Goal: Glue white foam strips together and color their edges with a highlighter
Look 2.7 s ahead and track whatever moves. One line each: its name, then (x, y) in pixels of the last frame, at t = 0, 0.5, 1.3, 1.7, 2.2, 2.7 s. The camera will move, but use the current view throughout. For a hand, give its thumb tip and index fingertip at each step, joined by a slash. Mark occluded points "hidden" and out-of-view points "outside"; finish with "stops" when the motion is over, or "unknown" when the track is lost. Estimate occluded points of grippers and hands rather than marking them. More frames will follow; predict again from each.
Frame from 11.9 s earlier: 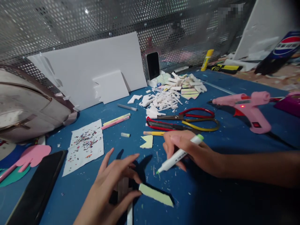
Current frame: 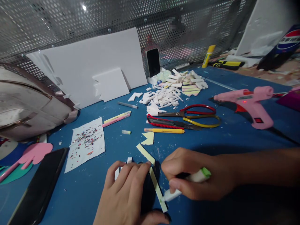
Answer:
white highlighter with green end: (187, 184) (188, 187) (187, 186) (187, 184) (184, 159) (183, 157)
long narrow foam strip: (158, 189) (158, 190) (158, 191) (158, 191) (143, 170) (141, 157)
left hand: (169, 218)/(148, 165) (165, 211)/(149, 165) (172, 221)/(149, 167) outside/(149, 169) (154, 186)/(136, 149) (146, 186)/(132, 141)
right hand: (176, 193)/(188, 187) (174, 193)/(189, 191) (176, 194)/(189, 189) (174, 191)/(188, 190) (171, 150)/(178, 165) (168, 146)/(176, 161)

